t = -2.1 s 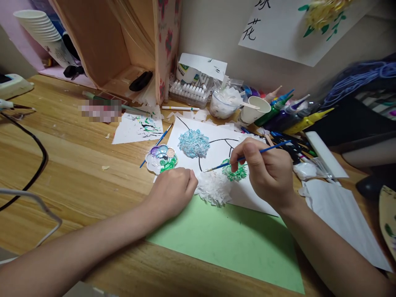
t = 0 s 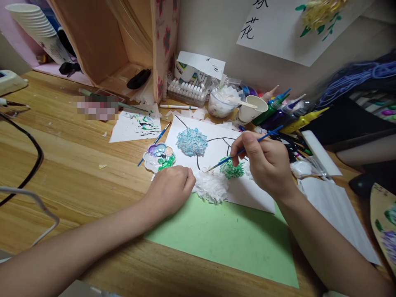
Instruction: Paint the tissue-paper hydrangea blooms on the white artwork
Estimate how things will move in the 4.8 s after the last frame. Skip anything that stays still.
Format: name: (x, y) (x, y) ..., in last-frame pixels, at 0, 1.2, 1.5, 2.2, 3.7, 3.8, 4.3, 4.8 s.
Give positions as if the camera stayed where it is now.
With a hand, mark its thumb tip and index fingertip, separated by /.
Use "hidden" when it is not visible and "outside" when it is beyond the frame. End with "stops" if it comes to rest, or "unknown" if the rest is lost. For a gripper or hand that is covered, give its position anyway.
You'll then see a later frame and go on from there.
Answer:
thin blue paintbrush: (245, 148) (240, 136) (240, 143) (234, 144) (232, 144) (233, 144) (219, 145) (201, 155)
right hand: (244, 134)/(231, 159) (238, 125)/(220, 146) (237, 128)/(227, 153) (229, 130)/(223, 155) (225, 133)/(223, 157) (227, 132)/(224, 157) (216, 139)/(204, 151) (201, 153)/(191, 157)

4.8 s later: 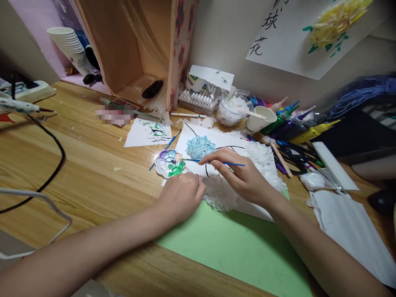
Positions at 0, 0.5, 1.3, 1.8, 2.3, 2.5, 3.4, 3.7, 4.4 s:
thin blue paintbrush: (213, 163) (250, 154) (245, 154) (248, 153) (246, 154) (244, 154) (240, 154) (240, 155) (224, 157)
right hand: (214, 161)/(203, 164) (249, 141)/(237, 163) (242, 141)/(234, 163) (243, 141)/(236, 163) (240, 142)/(234, 164) (239, 143)/(232, 165) (237, 142)/(231, 165) (236, 144)/(230, 165) (223, 153)/(210, 159)

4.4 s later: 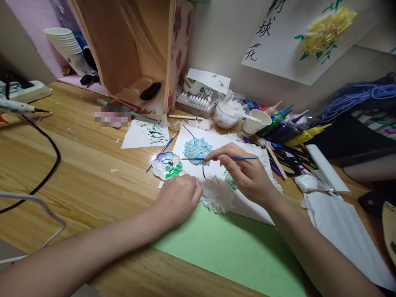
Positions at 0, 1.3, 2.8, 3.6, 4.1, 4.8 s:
thin blue paintbrush: (220, 159) (242, 156) (235, 161) (236, 160) (208, 163) (242, 160)
right hand: (219, 155)/(206, 161) (237, 145)/(231, 168) (232, 151)/(226, 170) (234, 149)/(227, 170) (208, 164)/(198, 165) (240, 149)/(231, 170)

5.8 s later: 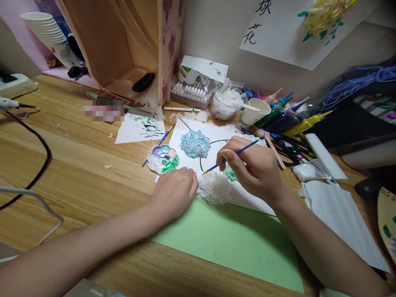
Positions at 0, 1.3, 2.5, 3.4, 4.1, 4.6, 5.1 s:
thin blue paintbrush: (230, 158) (201, 158) (230, 152) (230, 156) (227, 158) (226, 158) (205, 155)
left hand: (193, 174)/(190, 185) (148, 124)/(146, 138) (157, 129)/(143, 141) (195, 175)/(182, 182) (195, 179)/(181, 185) (194, 180)/(181, 187) (192, 183)/(179, 189)
right hand: (222, 153)/(218, 168) (203, 161)/(191, 161) (229, 141)/(223, 159) (225, 148)/(221, 164) (226, 149)/(220, 165) (225, 149)/(218, 165) (204, 157)/(194, 158)

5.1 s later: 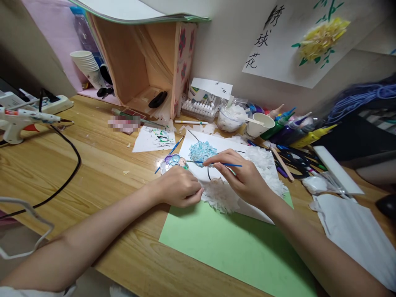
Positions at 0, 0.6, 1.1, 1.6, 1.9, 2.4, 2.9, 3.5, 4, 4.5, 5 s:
thin blue paintbrush: (213, 163) (228, 155) (234, 151) (251, 158) (244, 162) (238, 164) (237, 165) (237, 165) (226, 160) (211, 162) (210, 162)
left hand: (202, 190)/(189, 195) (171, 184)/(175, 144) (175, 179)/(176, 150) (190, 167)/(187, 156) (193, 182)/(185, 185) (192, 183)/(185, 186) unknown
right hand: (213, 165)/(204, 166) (230, 155)/(217, 156) (238, 152)/(222, 153) (247, 146)/(240, 167) (240, 149)/(236, 172) (233, 153)/(232, 173) (231, 154)/(230, 173) (230, 156)/(229, 175) (224, 157)/(217, 165) (211, 164)/(201, 164) (212, 163)/(202, 163)

